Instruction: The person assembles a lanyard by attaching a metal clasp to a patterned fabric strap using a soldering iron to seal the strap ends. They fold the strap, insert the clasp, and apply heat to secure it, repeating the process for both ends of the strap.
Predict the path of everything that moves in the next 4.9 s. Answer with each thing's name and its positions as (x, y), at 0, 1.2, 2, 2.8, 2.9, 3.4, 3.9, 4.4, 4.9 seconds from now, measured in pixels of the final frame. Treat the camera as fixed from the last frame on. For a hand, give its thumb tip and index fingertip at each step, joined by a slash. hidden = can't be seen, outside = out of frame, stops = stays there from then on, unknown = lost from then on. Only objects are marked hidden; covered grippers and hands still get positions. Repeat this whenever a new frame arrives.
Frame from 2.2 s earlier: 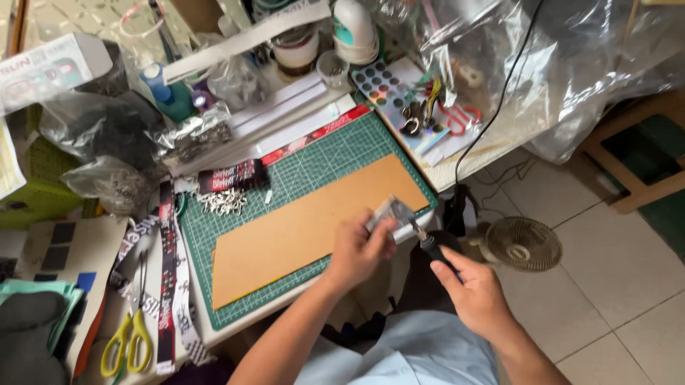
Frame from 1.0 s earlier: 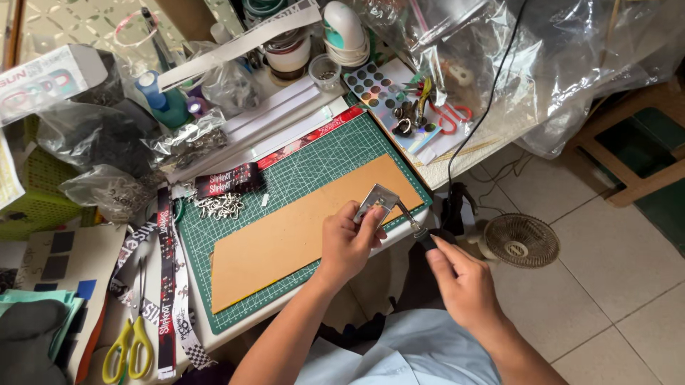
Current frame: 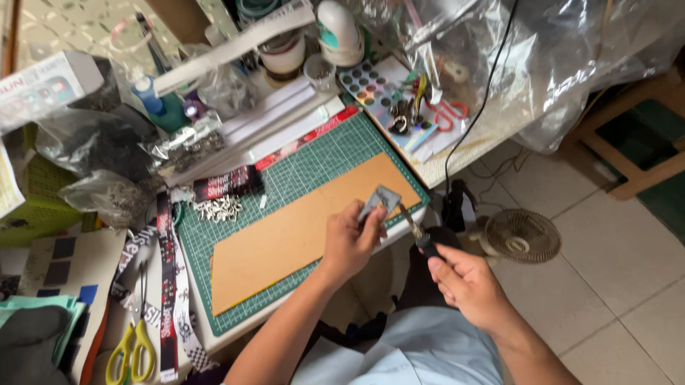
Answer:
soldering iron with blue and black handle: (430, 249) (429, 249) (432, 248) (443, 250) (442, 250) (447, 246) (439, 250) (444, 249) (445, 245)
small metal soldering iron stand: (380, 203) (395, 222) (393, 218) (407, 227) (390, 203) (384, 203) (391, 201) (393, 202) (398, 201)
left hand: (379, 212)/(375, 223) (393, 228)/(386, 239) (389, 225)/(387, 233) (403, 228)/(390, 235) (392, 218)/(381, 229) (376, 203)/(379, 217) (389, 216)/(383, 221) (395, 216)/(384, 227) (396, 218)/(386, 225)
right hand: (435, 263)/(421, 252) (434, 264)/(419, 254) (429, 258)/(431, 238) (444, 264)/(447, 246) (442, 263)/(447, 245) (449, 258)/(446, 249) (437, 264)/(438, 243) (439, 263)/(444, 237) (445, 259)/(448, 234)

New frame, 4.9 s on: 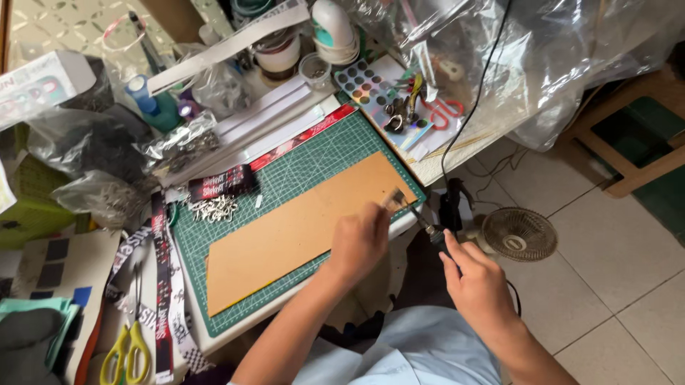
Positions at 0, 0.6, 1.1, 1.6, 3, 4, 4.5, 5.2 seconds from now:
small metal soldering iron stand: (394, 200) (417, 218) (416, 216) (416, 219) (415, 227) (415, 234) (421, 237) (387, 199)
left hand: (393, 217)/(383, 224) (408, 224)/(394, 231) (404, 221)/(392, 225) (404, 223)/(393, 230) (402, 227)/(389, 237) (401, 238)/(386, 244) (408, 239)/(396, 242) (382, 221)/(378, 225)
right hand: (442, 258)/(444, 232) (443, 258)/(446, 238) (446, 244)/(444, 236) (448, 245)/(444, 235) (438, 255)/(440, 236) (439, 265)/(433, 250) (448, 257)/(433, 263) (452, 253)/(449, 271)

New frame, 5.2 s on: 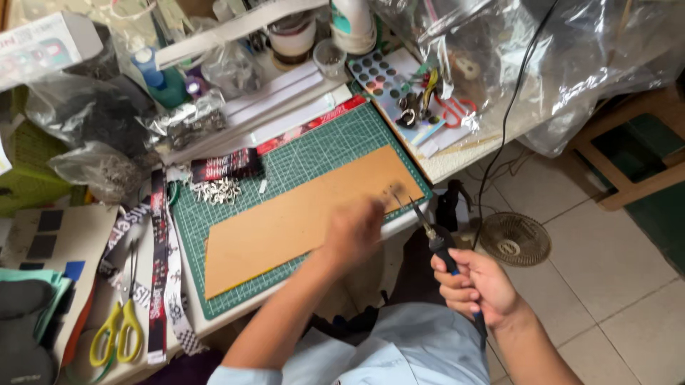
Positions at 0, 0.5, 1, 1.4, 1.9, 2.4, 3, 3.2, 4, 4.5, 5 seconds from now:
soldering iron with blue and black handle: (441, 250) (444, 248) (437, 251) (438, 250) (441, 245) (441, 244) (447, 232) (445, 234) (444, 247) (445, 246) (451, 249)
small metal soldering iron stand: (393, 194) (386, 185) (392, 193) (417, 229) (404, 205) (418, 224) (402, 204) (399, 198) (398, 199) (417, 221) (420, 224)
left hand: (386, 215)/(382, 219) (391, 203)/(379, 213) (385, 221)/(384, 220) (398, 232)/(392, 234) (392, 211)/(384, 213) (403, 226)/(394, 229) (397, 219)/(389, 223) (396, 214)/(388, 218) (384, 218)/(386, 214) (402, 223)/(388, 227) (406, 225)/(393, 228)
right hand: (453, 251)/(450, 270) (454, 249)/(456, 268) (445, 250)/(440, 272) (449, 253)/(441, 270) (447, 251)/(439, 267) (436, 250)/(440, 237) (442, 241)/(452, 228) (440, 247)/(448, 235) (453, 252)/(437, 249) (456, 246)/(439, 257) (460, 252)/(457, 262)

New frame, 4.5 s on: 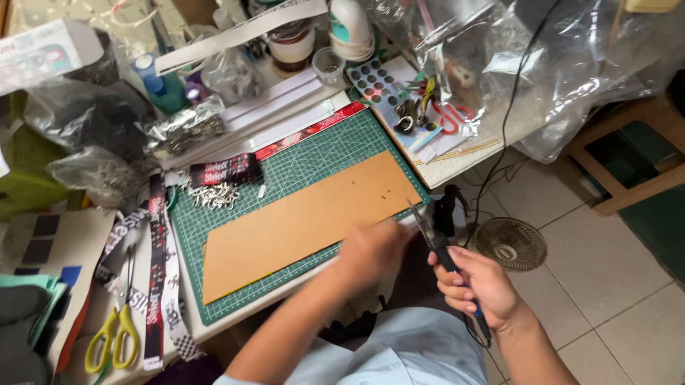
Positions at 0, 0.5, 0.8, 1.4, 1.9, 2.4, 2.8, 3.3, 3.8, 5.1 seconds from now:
soldering iron with blue and black handle: (442, 251) (449, 254) (450, 249) (472, 237) (456, 238) (454, 207) (435, 145) (252, 70) (308, 94) (326, 119)
small metal soldering iron stand: (415, 227) (418, 229) (357, 182) (386, 223) (342, 299) (339, 137) (345, 135) stops
left hand: (400, 229)/(386, 233) (404, 230)/(391, 234) (346, 182)/(346, 197) (380, 230)/(373, 242) (345, 304)/(343, 307) (329, 138)/(334, 134) (346, 106)/(342, 90) (265, 94)/(275, 102) (290, 113)/(296, 99) (344, 164)/(345, 162)
right hand: (453, 251)/(436, 262) (457, 258)/(454, 267) (459, 259)/(447, 254) (464, 243)/(460, 242) (442, 243)/(444, 241) (450, 215)/(441, 198) (434, 155)/(428, 142) (354, 250)/(348, 207) (435, 196)/(433, 187) (420, 135)/(418, 132)

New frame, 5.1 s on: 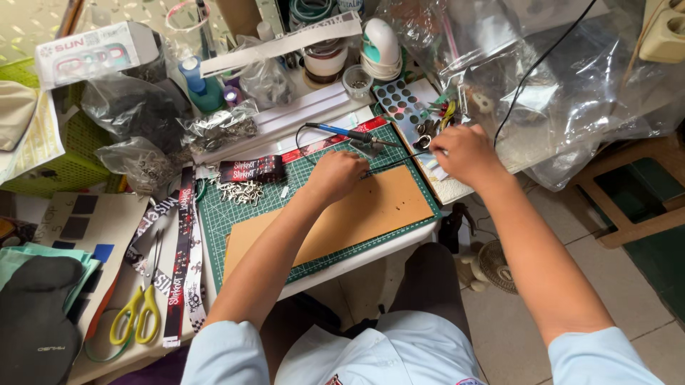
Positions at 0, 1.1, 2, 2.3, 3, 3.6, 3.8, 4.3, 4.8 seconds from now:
blue microfiber duster: hidden hidden outside outside outside outside outside (292, 263) (353, 248)
left hand: (362, 173)/(363, 171) (401, 265)/(401, 229) outside (550, 8)/outside (471, 147)/(462, 132) outside (521, 65)/(487, 64) (258, 364)/(256, 365) (303, 323)/(301, 322)
right hand: (437, 153)/(435, 150) (413, 268)/(410, 260) outside outside outside (606, 67)/(598, 39) (464, 182)/(469, 127) (364, 295)/(360, 284) (569, 219)/(575, 205)

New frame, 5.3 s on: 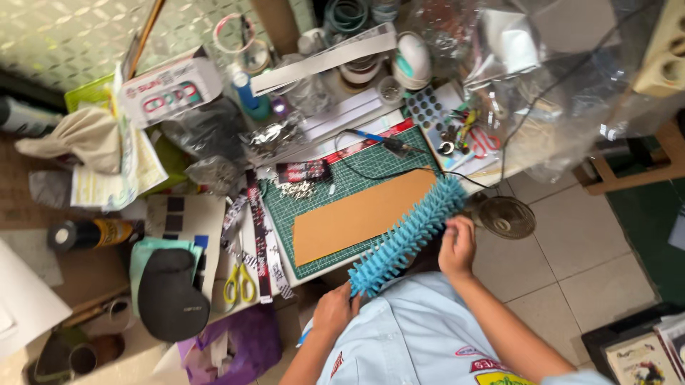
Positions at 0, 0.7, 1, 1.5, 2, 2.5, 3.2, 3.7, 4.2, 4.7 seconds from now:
blue microfiber duster: (405, 240) (420, 243) (451, 212) outside outside outside hidden hidden hidden hidden
left hand: (360, 294)/(350, 292) (378, 294)/(365, 290) (381, 250)/(371, 237) outside outside (359, 312)/(350, 295) (365, 289)/(360, 285) (385, 275)/(385, 270) (259, 192)/(245, 196) (245, 197)/(237, 197)
right hand: (450, 225)/(449, 219) (511, 236)/(516, 227) (423, 304)/(417, 295) (466, 249)/(483, 241) (449, 244)/(463, 235) (432, 269)/(431, 257) (396, 267)/(388, 266) (384, 267)/(380, 264) (351, 209)/(348, 202) (352, 209)/(350, 205)

